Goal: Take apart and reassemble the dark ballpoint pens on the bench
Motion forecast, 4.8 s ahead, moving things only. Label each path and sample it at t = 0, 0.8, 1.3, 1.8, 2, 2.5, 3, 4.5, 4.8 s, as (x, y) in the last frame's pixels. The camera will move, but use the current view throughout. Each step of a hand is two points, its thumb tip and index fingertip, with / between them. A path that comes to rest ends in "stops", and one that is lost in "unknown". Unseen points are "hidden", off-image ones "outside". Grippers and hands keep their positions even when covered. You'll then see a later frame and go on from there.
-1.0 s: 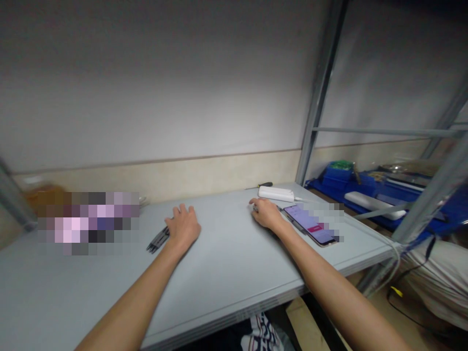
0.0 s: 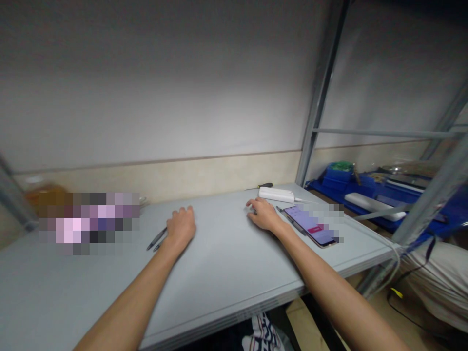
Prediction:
left hand: (186, 219)/(192, 214) (231, 225)/(228, 220) (221, 217)/(222, 217) (225, 222)/(223, 228) (220, 225)/(220, 229) (218, 226)/(218, 229) (223, 219)/(226, 220) (215, 227)/(217, 228) (221, 222)/(223, 220)
right hand: (251, 212)/(247, 205) (231, 223)/(229, 220) (229, 226)/(230, 218) (227, 239)/(237, 236) (222, 234)/(229, 241) (226, 228)/(230, 228) (225, 225)/(230, 226) (230, 222)/(227, 221) (229, 221)/(232, 221)

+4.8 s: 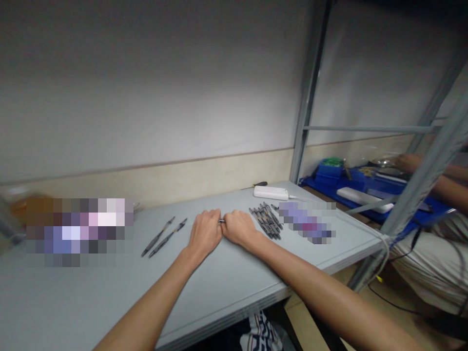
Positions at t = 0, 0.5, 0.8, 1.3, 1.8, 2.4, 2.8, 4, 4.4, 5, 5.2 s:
left hand: (216, 224)/(219, 222) (220, 221)/(222, 222) (217, 220)/(219, 222) (220, 233)/(223, 230) (224, 220)/(224, 216) (210, 216)/(213, 222) (211, 217)/(212, 225) (208, 216)/(212, 219) (205, 216)/(209, 220) (210, 217)/(214, 219) (210, 216)/(214, 219)

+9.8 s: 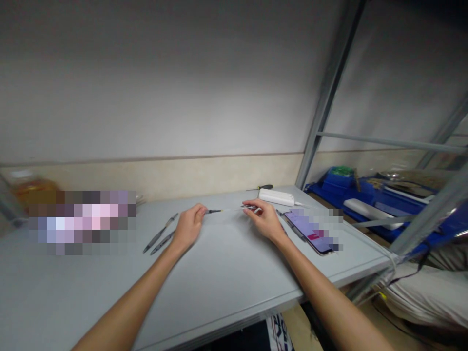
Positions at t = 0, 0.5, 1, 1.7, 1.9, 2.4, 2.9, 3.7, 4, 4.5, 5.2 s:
dark ballpoint pen: (219, 211) (221, 211) (228, 222) (225, 217) (226, 217) (227, 217) (226, 218) (227, 218) (231, 218) (231, 223) (235, 221)
left hand: (205, 209)/(207, 216) (206, 210)/(208, 218) (216, 220)/(218, 224) (214, 215)/(216, 221) (214, 215)/(215, 221) (214, 216)/(216, 220) (214, 216)/(216, 221) (217, 217)/(218, 221) (219, 219)/(223, 220) (223, 227)/(224, 235) (231, 224)/(231, 236)
right hand: (246, 209)/(242, 204) (244, 210)/(241, 206) (236, 217)/(241, 231) (240, 211)/(238, 216) (240, 211)/(241, 220) (240, 212)/(242, 222) (241, 213)/(237, 209) (238, 220)/(238, 215) (242, 215)/(244, 217) (236, 221)/(239, 218) (242, 211)/(241, 213)

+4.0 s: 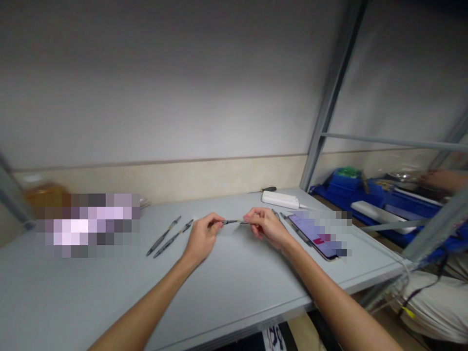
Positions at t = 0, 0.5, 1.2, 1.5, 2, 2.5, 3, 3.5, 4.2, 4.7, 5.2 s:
dark ballpoint pen: (233, 221) (233, 226) (237, 224) (238, 223) (241, 220) (250, 220) (252, 218) (255, 218) (250, 223) (255, 219) (256, 223)
left hand: (221, 223)/(225, 224) (225, 231)/(226, 239) (234, 228)/(233, 240) (230, 228)/(233, 239) (238, 230)/(238, 234) (241, 235)/(241, 232) (224, 224)/(222, 230) (224, 227)/(223, 232) (226, 230)/(226, 236) (223, 229)/(221, 235) (222, 231)/(221, 237)
right hand: (245, 218)/(246, 221) (239, 225)/(241, 221) (245, 215)/(244, 217) (245, 213)/(245, 216) (246, 210)/(242, 211) (251, 186)/(249, 198) (255, 184)/(258, 197) (253, 187)/(258, 197) (242, 192)/(249, 201) (254, 189)/(259, 197) (255, 194)/(260, 202)

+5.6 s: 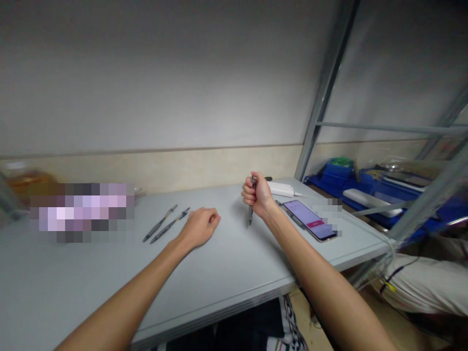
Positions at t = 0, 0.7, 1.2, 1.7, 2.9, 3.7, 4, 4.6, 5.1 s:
dark ballpoint pen: (170, 225) (159, 235) (183, 218) (217, 207) (226, 210) (225, 207) (222, 208) (216, 208) (217, 206)
left hand: (219, 217)/(218, 223) (197, 212)/(198, 210) (189, 216)/(197, 211) (216, 210)/(215, 205) (217, 213)/(221, 212) (221, 211)/(221, 210) (215, 205)/(216, 215) (211, 205)/(210, 216) (206, 203)/(207, 213)
right hand: (251, 173)/(254, 185) (247, 200)/(246, 199) (235, 210)/(234, 204) (226, 202)/(227, 204) (228, 214)/(231, 217) (231, 207)/(233, 208) (226, 205)/(230, 207) (222, 210)/(224, 208) (226, 208)/(229, 208)

